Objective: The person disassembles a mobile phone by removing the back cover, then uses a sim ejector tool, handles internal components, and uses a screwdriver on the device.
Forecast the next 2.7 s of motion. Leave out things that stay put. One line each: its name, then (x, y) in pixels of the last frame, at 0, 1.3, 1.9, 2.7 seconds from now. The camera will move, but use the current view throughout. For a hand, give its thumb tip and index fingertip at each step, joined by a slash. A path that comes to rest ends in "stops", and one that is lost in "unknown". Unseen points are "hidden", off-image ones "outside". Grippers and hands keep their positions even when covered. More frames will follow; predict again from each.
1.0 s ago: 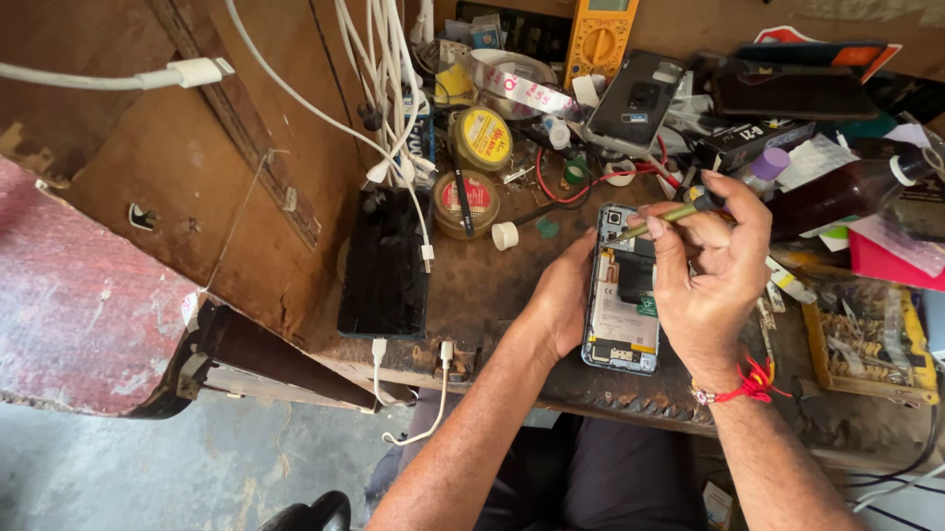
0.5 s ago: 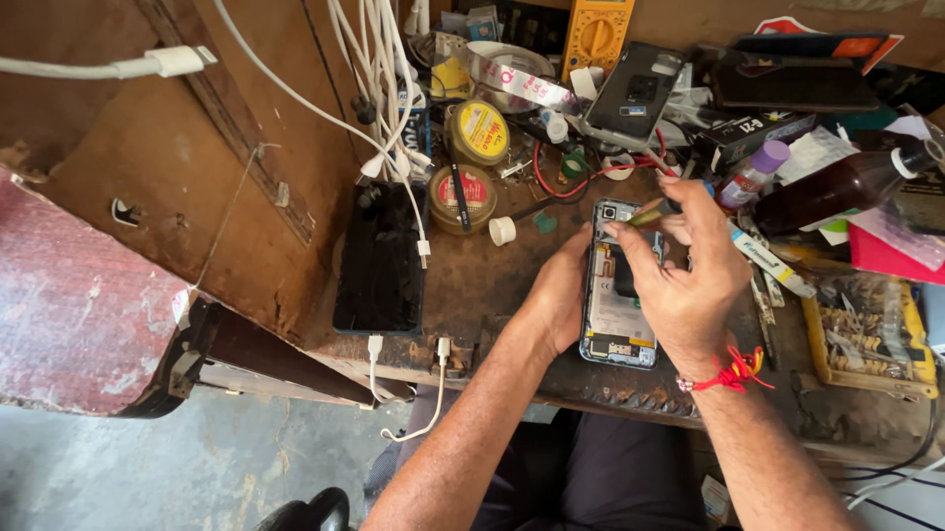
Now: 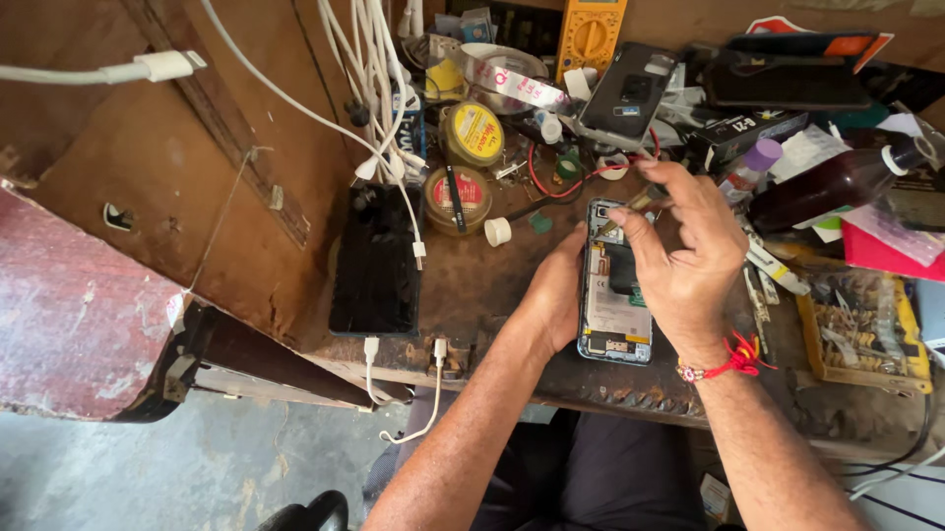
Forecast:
brass-colored precision screwdriver: (641, 199) (638, 187) (637, 181) (655, 229)
right hand: (615, 208)/(652, 158) (620, 191)/(646, 142) (627, 199)/(651, 135) (619, 231)/(638, 218)

